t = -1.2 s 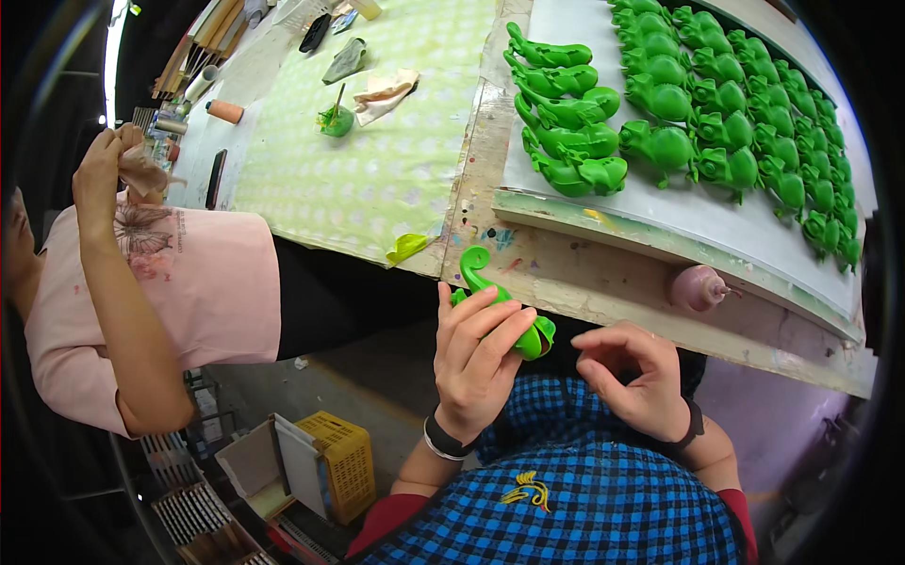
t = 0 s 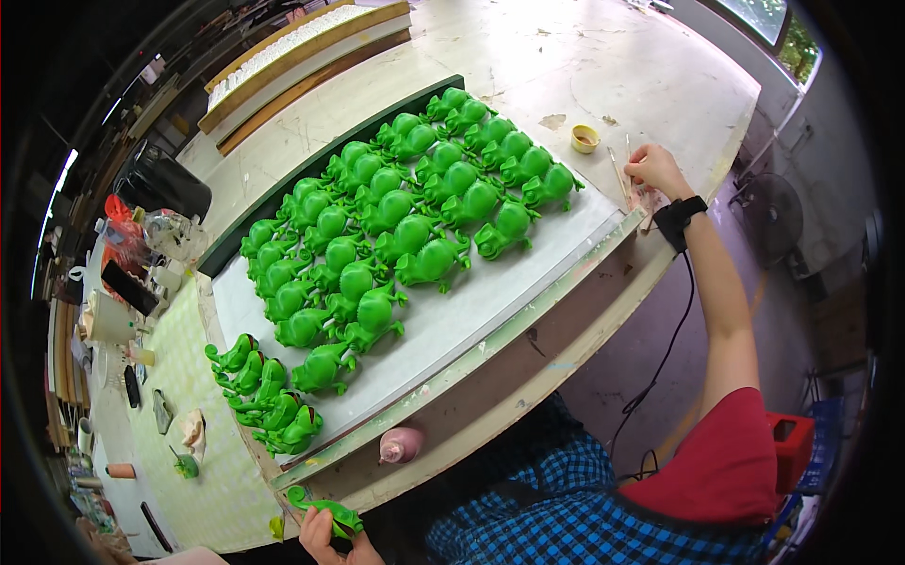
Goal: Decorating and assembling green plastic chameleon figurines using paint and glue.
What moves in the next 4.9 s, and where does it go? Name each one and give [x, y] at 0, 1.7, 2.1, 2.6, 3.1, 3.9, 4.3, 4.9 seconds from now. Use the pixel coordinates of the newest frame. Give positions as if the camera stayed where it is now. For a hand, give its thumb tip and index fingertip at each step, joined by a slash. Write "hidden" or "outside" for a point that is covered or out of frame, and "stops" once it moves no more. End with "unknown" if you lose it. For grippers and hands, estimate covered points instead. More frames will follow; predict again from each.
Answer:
green chameleon figurine: [328, 514] [344, 507] [349, 511] stops
wooden-handled paintbrush: [629, 162] [641, 370] [432, 483] [418, 487] [420, 485] [429, 488] [429, 488] [412, 490]
left hand: [349, 516]/[335, 514] [372, 512]/[353, 507] [374, 518]/[361, 504] unknown
right hand: [635, 168]/[640, 165] [687, 378]/[629, 395] [409, 482]/[412, 495] [399, 484]/[407, 495] [398, 487]/[410, 495] [402, 487]/[417, 499] [402, 488]/[417, 499] [397, 489]/[403, 505]

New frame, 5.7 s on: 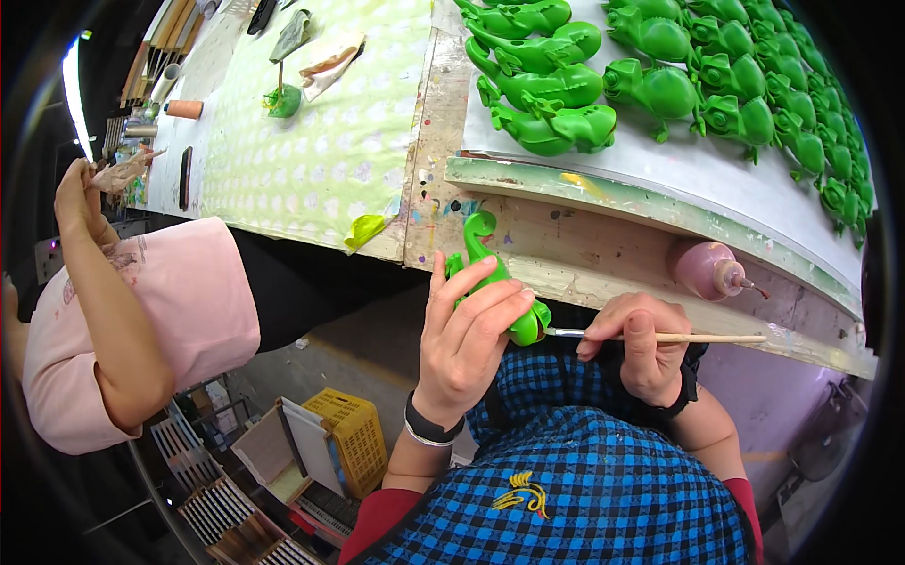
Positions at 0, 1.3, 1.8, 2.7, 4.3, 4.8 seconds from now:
green chameleon figurine: [502, 288] hidden [505, 296] [532, 394] stops
wooden-handled paintbrush: [656, 336] [642, 350] [663, 383] [671, 389] [657, 425] [708, 434]
right hand: [636, 313]/[599, 338] [621, 331]/[593, 348] [644, 369]/[619, 387] [650, 383]/[622, 381] [575, 416]/[592, 400] [713, 455]/[668, 425]

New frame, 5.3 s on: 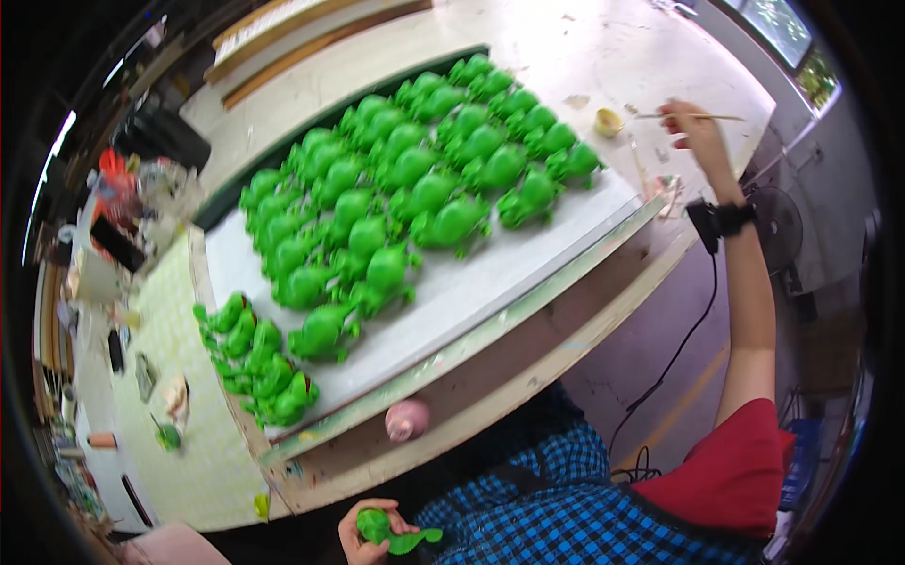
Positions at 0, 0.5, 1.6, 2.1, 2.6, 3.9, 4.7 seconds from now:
green chameleon figurine: [390, 533] [378, 500] [386, 524] [379, 500] [364, 488] [352, 475] [343, 480]
wooden-handled paintbrush: [689, 116] [643, 109] [679, 183] [681, 150] [622, 144] [616, 127] [629, 116]
small paint-stained rag: [667, 191] [667, 191] [670, 198] [661, 147] hidden hidden hidden
left hand: [395, 540]/[397, 501] [400, 525]/[403, 486] [390, 532]/[397, 488] [392, 517]/[396, 473] [388, 513]/[388, 470] [380, 499]/[377, 455] [371, 507]/[369, 461]
right hand: [678, 105]/[667, 112] [635, 107]/[631, 116] [692, 169]/[690, 160] [667, 137]/[674, 138] [615, 139]/[625, 129] [608, 125]/[619, 119] [617, 121]/[628, 113]

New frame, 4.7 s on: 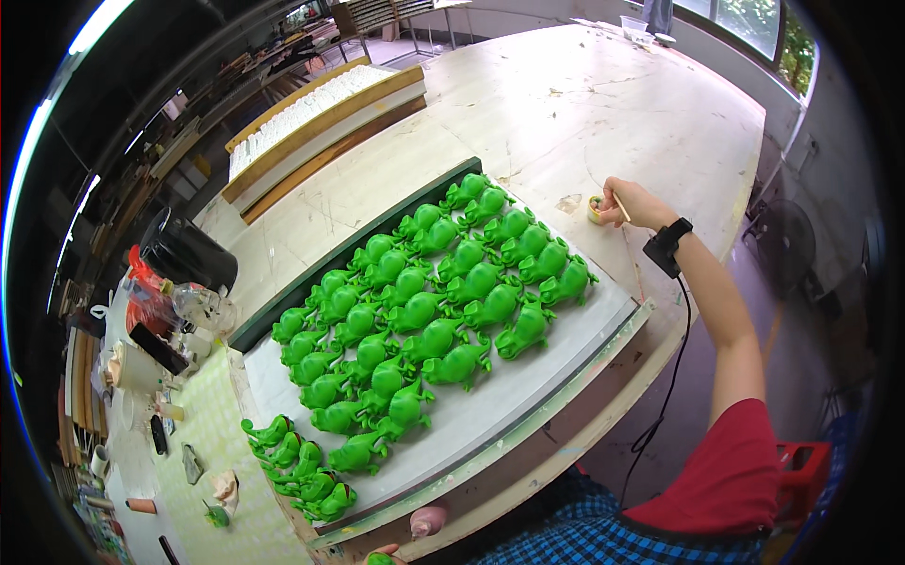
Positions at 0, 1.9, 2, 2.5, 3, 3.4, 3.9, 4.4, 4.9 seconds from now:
green chameleon figurine: [379, 559] outside outside outside outside outside outside outside outside
wooden-handled paintbrush: [619, 206] hidden [343, 254] [180, 247] [208, 259] [225, 265] [229, 292] [378, 194] [697, 86]
clear bottle with gold cap: [205, 308] [205, 308] [205, 308] [205, 308] [205, 308] [205, 308] [210, 301] [186, 196] [675, 85]
left hand: outside/[400, 545] outside outside outside outside outside outside outside outside/[303, 551]
right hand: [608, 214]/[619, 203] [479, 169]/[459, 197] [267, 263]/[282, 279] [172, 272]/[187, 277] [208, 222]/[217, 223] [215, 277]/[224, 261] [222, 305]/[231, 281] [173, 162]/[183, 152] [677, 79]/[677, 54]

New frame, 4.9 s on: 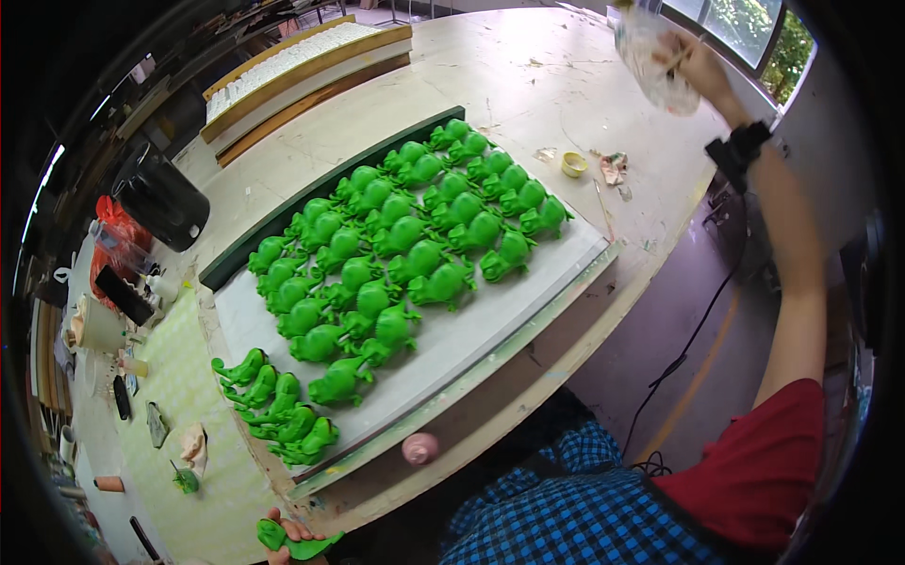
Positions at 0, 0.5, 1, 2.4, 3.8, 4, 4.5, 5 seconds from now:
green chameleon figurine: [290, 541] [333, 559] [329, 555] outside [460, 515] [453, 529] [449, 538] [456, 535]
wooden-handled paintbrush: [674, 64] [634, 152] [621, 142] [492, 77] [596, 407] [509, 466] [495, 483] [508, 475]
clear bottle with gold cap: [655, 59] [632, 149] [622, 134] [469, 76] [463, 163] hidden hidden hidden
left hand: [290, 550]/[281, 509] outside/[323, 537] outside/[316, 528] outside/[370, 552] [478, 523]/[469, 479] [458, 544]/[462, 494] [455, 550]/[462, 505] [463, 546]/[470, 504]
right hand: [657, 55]/[660, 37] [644, 151]/[636, 142] [625, 137]/[622, 135] [490, 75]/[500, 74] [598, 403]/[584, 418] [488, 465]/[488, 483] [448, 503]/[468, 507] [455, 503]/[473, 500]

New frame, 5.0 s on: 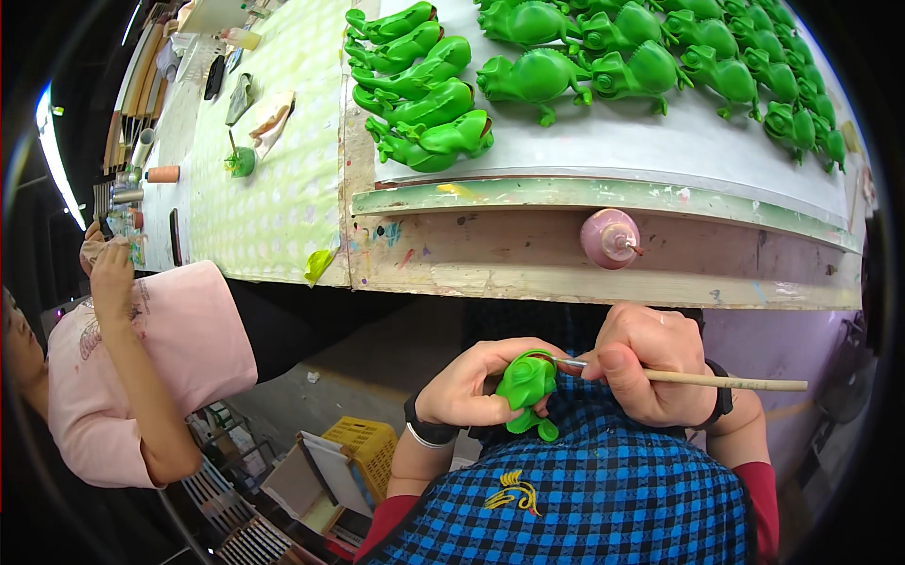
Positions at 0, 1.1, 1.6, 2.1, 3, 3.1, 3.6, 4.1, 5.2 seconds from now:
green chameleon figurine: [527, 388] [530, 389] [534, 387] [512, 377] [548, 359] [556, 360] [536, 381] [538, 384] [544, 379]
wooden-handled paintbrush: [679, 376] [682, 385] [683, 384] hidden [818, 359] [776, 383] [685, 366] [689, 364] [692, 378]
left hand: [525, 411]/[574, 360] [532, 410]/[578, 358] [535, 409]/[581, 359] [509, 398]/[552, 347] [552, 389]/[590, 325] [552, 386]/[602, 328] [533, 406]/[577, 349] [534, 407]/[580, 354] [537, 402]/[587, 349]

